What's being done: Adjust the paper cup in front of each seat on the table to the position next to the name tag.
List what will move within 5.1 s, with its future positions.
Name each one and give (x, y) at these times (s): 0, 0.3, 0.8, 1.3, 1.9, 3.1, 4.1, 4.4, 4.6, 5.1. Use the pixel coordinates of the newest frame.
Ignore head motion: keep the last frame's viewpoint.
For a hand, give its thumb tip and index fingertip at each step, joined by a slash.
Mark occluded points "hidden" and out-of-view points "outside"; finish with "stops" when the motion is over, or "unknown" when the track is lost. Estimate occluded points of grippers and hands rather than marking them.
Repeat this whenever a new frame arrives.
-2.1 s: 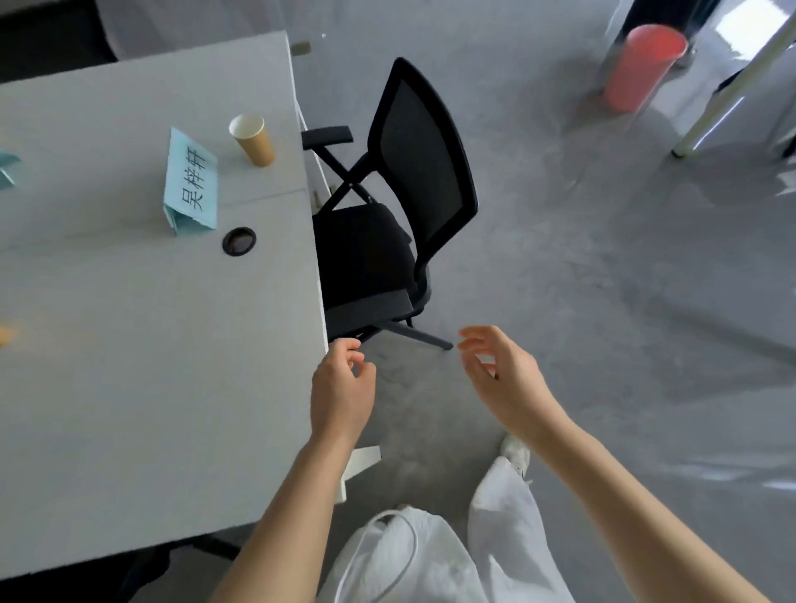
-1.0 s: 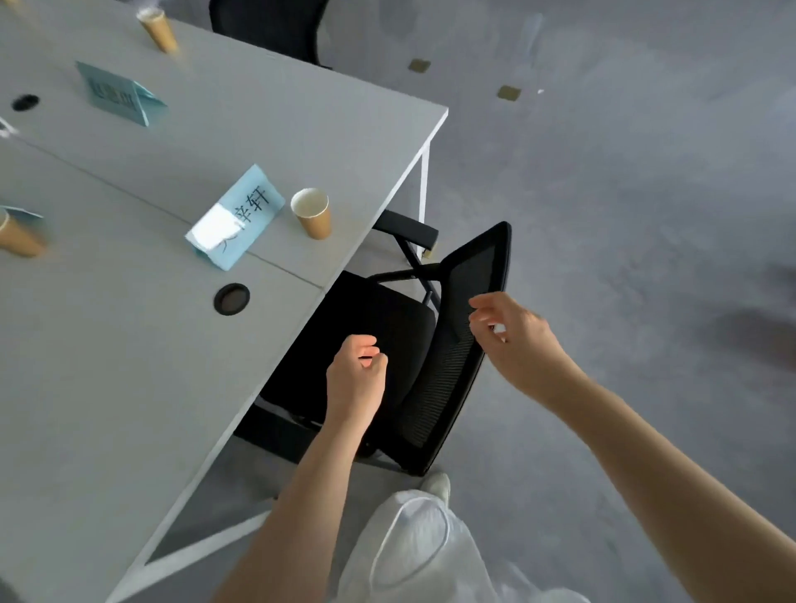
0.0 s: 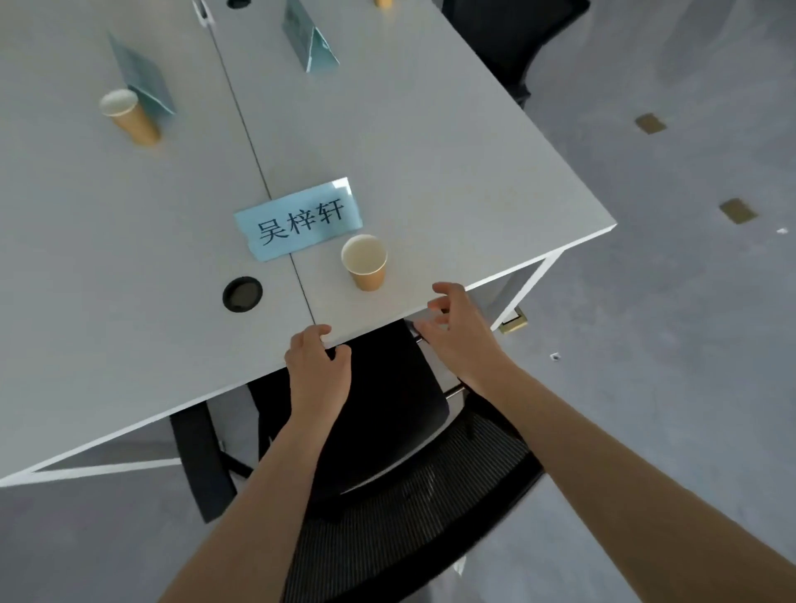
tan paper cup: (366, 262) (366, 262) (361, 264) (378, 194) stops
left hand: (338, 343)/(331, 326) (320, 293)/(302, 281) (332, 290)/(300, 275) (333, 294)/(301, 277) (335, 293)/(304, 276) (715, 328)/(702, 314) (700, 81)/(689, 81) (706, 31)/(696, 32) (695, 7)/(690, 4) outside
right hand: (415, 315)/(431, 284) (368, 271)/(401, 235) (343, 271)/(364, 234) (357, 198)/(387, 172) (365, 203)/(405, 178) outside outside/(780, 41) outside outside outside

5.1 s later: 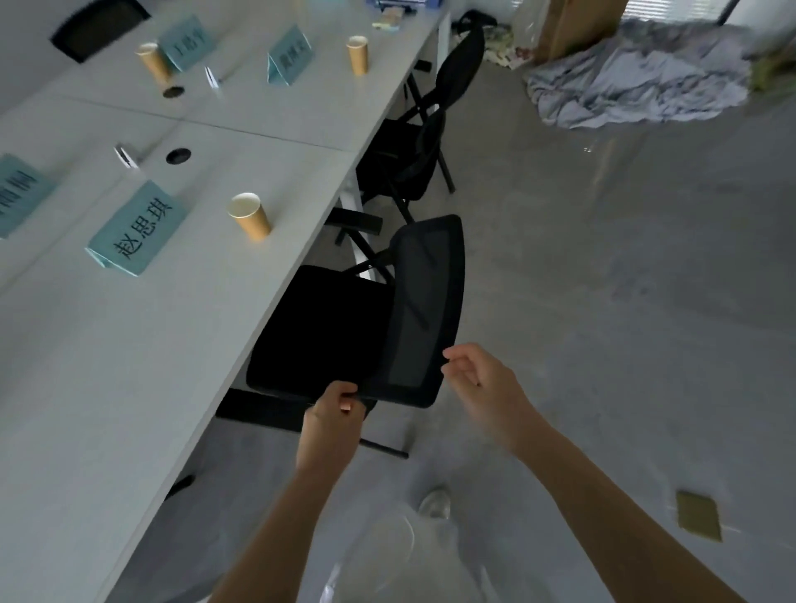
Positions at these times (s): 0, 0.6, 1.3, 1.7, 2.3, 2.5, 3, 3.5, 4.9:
tan paper cup: (250, 216) (250, 216) (250, 216) (250, 216) (226, 200) (199, 183) (178, 180) (185, 190) (185, 190)
left hand: (354, 404)/(356, 390) (428, 295)/(421, 287) (335, 256)/(324, 257) (240, 265)/(211, 278) (235, 267)/(204, 285) (235, 268)/(204, 286) (236, 267)/(205, 287) (237, 265)/(206, 286) (450, 92)/(444, 94)
right hand: (448, 364)/(445, 351) (469, 221)/(459, 219) (342, 185)/(335, 180) (260, 203)/(257, 182) (225, 213)/(222, 188) (196, 194)/(197, 173) (179, 193)/(183, 175) (225, 199)/(222, 186) (478, 63)/(472, 59)

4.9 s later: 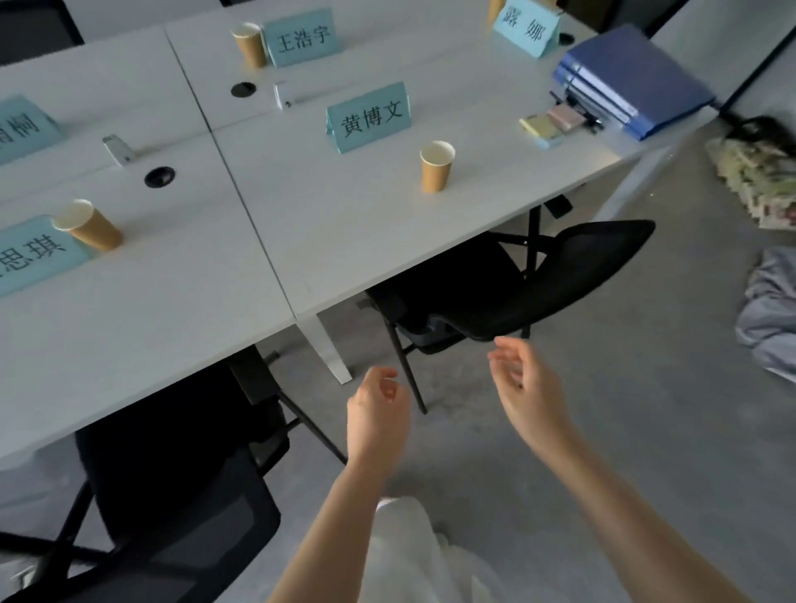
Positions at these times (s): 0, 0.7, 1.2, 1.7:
left hand: (395, 382)/(396, 370) (431, 222)/(426, 219) (430, 207)/(400, 198) (438, 202)/(399, 203)
right hand: (494, 362)/(496, 342) (502, 187)/(501, 178) (439, 170)/(453, 140) (438, 169)/(439, 143)

